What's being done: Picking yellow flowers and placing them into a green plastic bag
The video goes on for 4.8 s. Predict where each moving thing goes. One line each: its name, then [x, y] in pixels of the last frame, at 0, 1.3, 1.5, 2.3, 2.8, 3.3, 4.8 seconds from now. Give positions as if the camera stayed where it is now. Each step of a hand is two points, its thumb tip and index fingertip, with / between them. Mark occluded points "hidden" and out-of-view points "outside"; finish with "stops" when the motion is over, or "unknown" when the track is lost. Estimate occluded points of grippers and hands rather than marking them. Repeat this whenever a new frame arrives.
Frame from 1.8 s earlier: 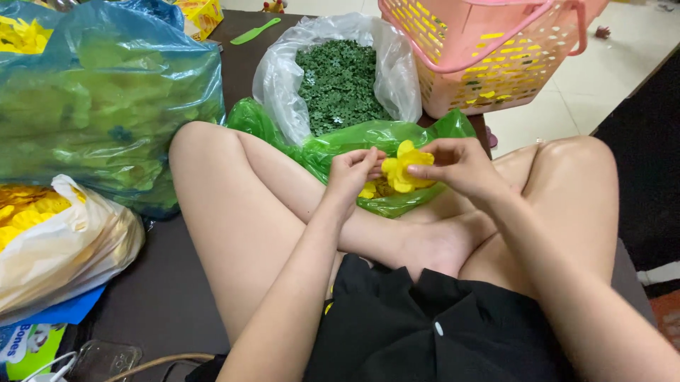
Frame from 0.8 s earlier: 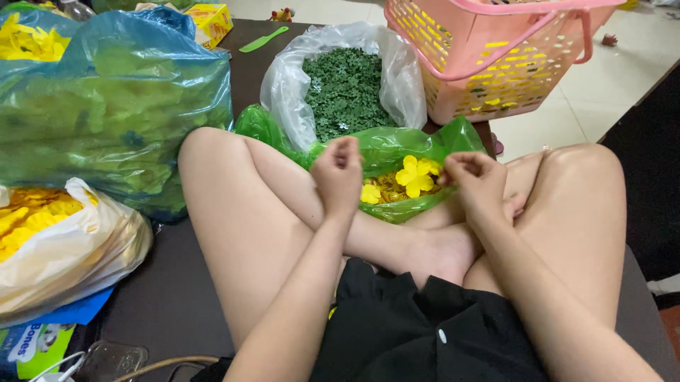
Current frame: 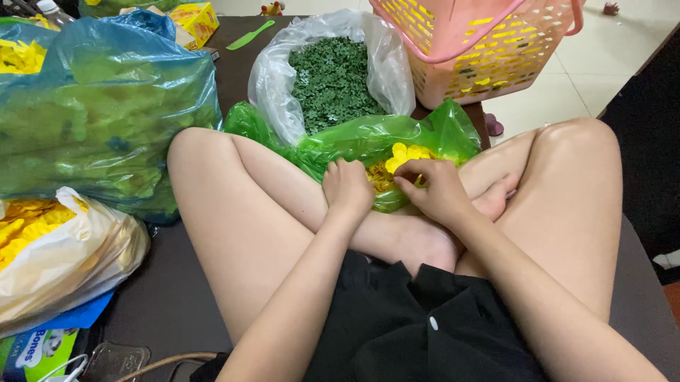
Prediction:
left hand: [367, 180]/[358, 174] [357, 170]/[352, 155] [360, 168]/[356, 161] [372, 166]/[367, 162] [373, 159]/[378, 157] [374, 160]/[369, 162] [372, 159]/[366, 152]
right hand: [397, 181]/[397, 174] [373, 179]/[370, 175] [373, 171]/[370, 168] [377, 162]/[383, 147] [378, 164]/[389, 148] [380, 163]/[390, 155] [384, 160]/[389, 158]

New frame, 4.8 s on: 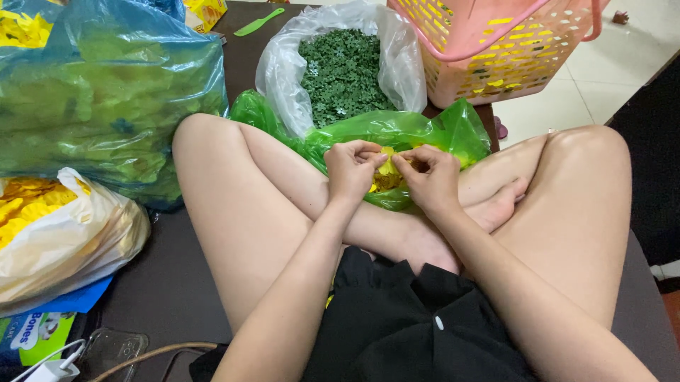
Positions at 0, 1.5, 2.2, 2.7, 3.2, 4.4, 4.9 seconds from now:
left hand: [384, 156]/[378, 148] [376, 148]/[373, 148] [383, 149]/[384, 146] [387, 153]/[389, 150] [378, 147]/[376, 147] [385, 154]/[391, 151] [392, 160]/[398, 151]
right hand: [397, 157]/[402, 155] [391, 159]/[398, 142] [385, 167]/[393, 150] [391, 163]/[396, 150] [401, 156]/[407, 147] [393, 166]/[396, 155] [399, 165]/[414, 148]

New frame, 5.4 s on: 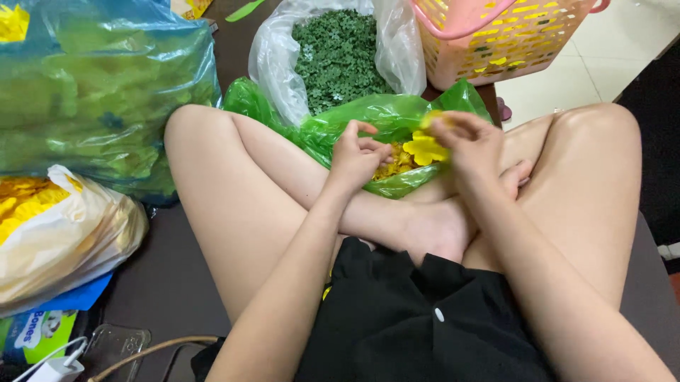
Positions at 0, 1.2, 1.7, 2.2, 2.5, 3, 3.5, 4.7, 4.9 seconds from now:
small yellow flower with stamen center: [433, 122] [431, 130] [436, 125] [432, 129] [439, 123] [434, 119] [482, 117] [447, 121] [455, 120]
yellow five-petal fabric piece: [425, 149] [402, 134] [407, 141] [397, 137] [404, 142] [421, 134] [443, 132] [418, 145] [398, 137]
left hand: [389, 148]/[376, 132] [396, 129]/[393, 128] [397, 129]/[393, 138] [389, 120]/[378, 141] [403, 125]/[387, 143] [412, 129]/[399, 151] [408, 127]/[394, 145] [414, 145]/[409, 142] [399, 133]/[392, 133]
right hand: [436, 124]/[441, 116] [420, 134]/[424, 121] [420, 141]/[435, 116] [416, 144]/[429, 120] [419, 138]/[436, 115] [416, 143]/[431, 110] [457, 123]/[477, 108] [427, 136]/[447, 112] [441, 121]/[454, 108]

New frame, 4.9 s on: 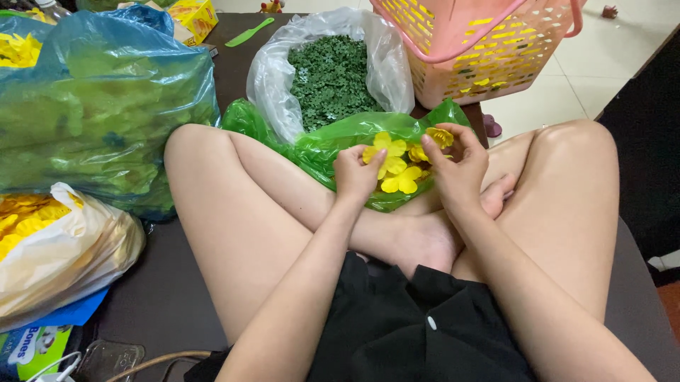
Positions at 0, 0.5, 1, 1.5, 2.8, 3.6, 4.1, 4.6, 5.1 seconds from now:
small yellow flower with stamen center: [439, 138] [397, 155] stops
yellow five-petal fabric piece: [385, 154] [385, 149] [393, 149] [398, 151] [395, 151] [384, 145] [396, 147] [396, 151] [397, 154]
left hand: [388, 151]/[382, 151] [381, 151]/[379, 149] [385, 148]/[389, 146] [391, 154]/[396, 152] [387, 155]/[392, 147] [376, 145]/[377, 141] [387, 147]/[392, 141] [391, 150]/[395, 146] [389, 154]/[393, 148]
right hand: [426, 139]/[438, 127] [393, 161]/[402, 151] [392, 164]/[405, 154] [394, 160]/[407, 151] [393, 163]/[402, 154] [392, 167]/[401, 152] [396, 164]/[406, 148] [397, 161]/[410, 156] [396, 160]/[406, 154]

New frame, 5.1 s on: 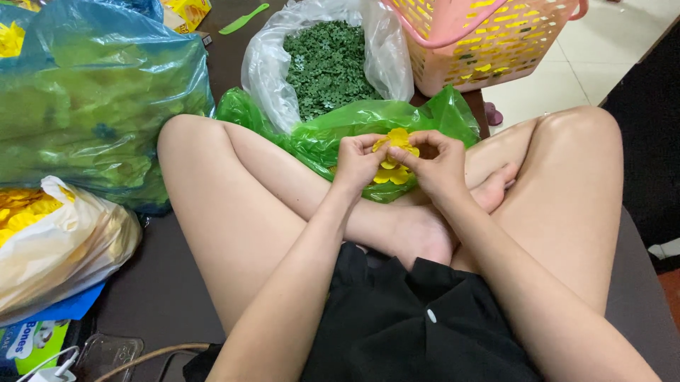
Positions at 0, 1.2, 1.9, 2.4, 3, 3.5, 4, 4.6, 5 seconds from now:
small yellow flower with stamen center: [397, 145] [400, 143] [406, 143] [410, 135] [424, 133] [433, 125] [418, 131] stops
yellow five-petal fabric piece: [396, 143] [400, 141] [406, 139] [410, 135] [424, 133] [432, 124] [417, 130] stops
yellow five-petal fabric piece: [391, 173] [391, 173] [391, 173] [391, 173] [393, 161] [385, 149] [383, 151] [388, 152] [392, 154]
left hand: [388, 143]/[391, 137] [390, 142]/[392, 140] [395, 144]/[399, 140] [393, 143]/[394, 136] [397, 166]/[379, 150] [392, 146]/[377, 139] [388, 139]/[373, 135] [392, 135]/[381, 152] [399, 138]/[390, 151]
right hand: [395, 149]/[405, 143] [398, 148]/[409, 139] [400, 148]/[416, 140] [400, 145]/[415, 122] [418, 133]/[422, 123] [424, 128]/[429, 119] [400, 149]/[414, 124] [402, 145]/[414, 120] [405, 150]/[415, 118]

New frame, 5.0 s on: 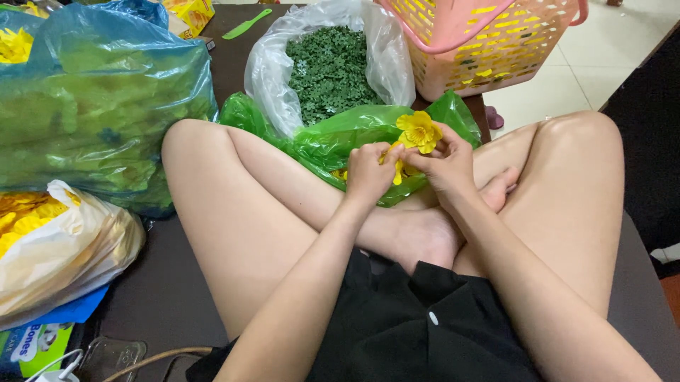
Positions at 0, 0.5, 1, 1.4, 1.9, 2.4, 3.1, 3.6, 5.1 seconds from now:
small yellow flower with stamen center: [419, 132] [423, 132] [431, 129] [437, 124] [423, 129] [431, 130] [431, 126] [457, 119] [429, 128]
yellow five-petal fabric piece: [419, 131] [423, 131] [430, 128] [436, 123] [422, 128] [431, 129] [431, 125] [457, 118] [429, 127]
left hand: [400, 143]/[392, 156] [404, 146]/[398, 160] [407, 152]/[398, 154] [397, 155]/[383, 143] [396, 147]/[384, 140] [412, 163]/[397, 152] [400, 150]/[399, 151] [404, 155]/[398, 154] [391, 143]/[390, 141]
right hand: [406, 154]/[416, 123] [413, 159]/[416, 130] [419, 151]/[426, 127] [418, 144]/[433, 119] [407, 152]/[419, 121] [418, 152]/[425, 127] [419, 140]/[423, 125] [436, 137]/[450, 115] [426, 135]/[428, 124]

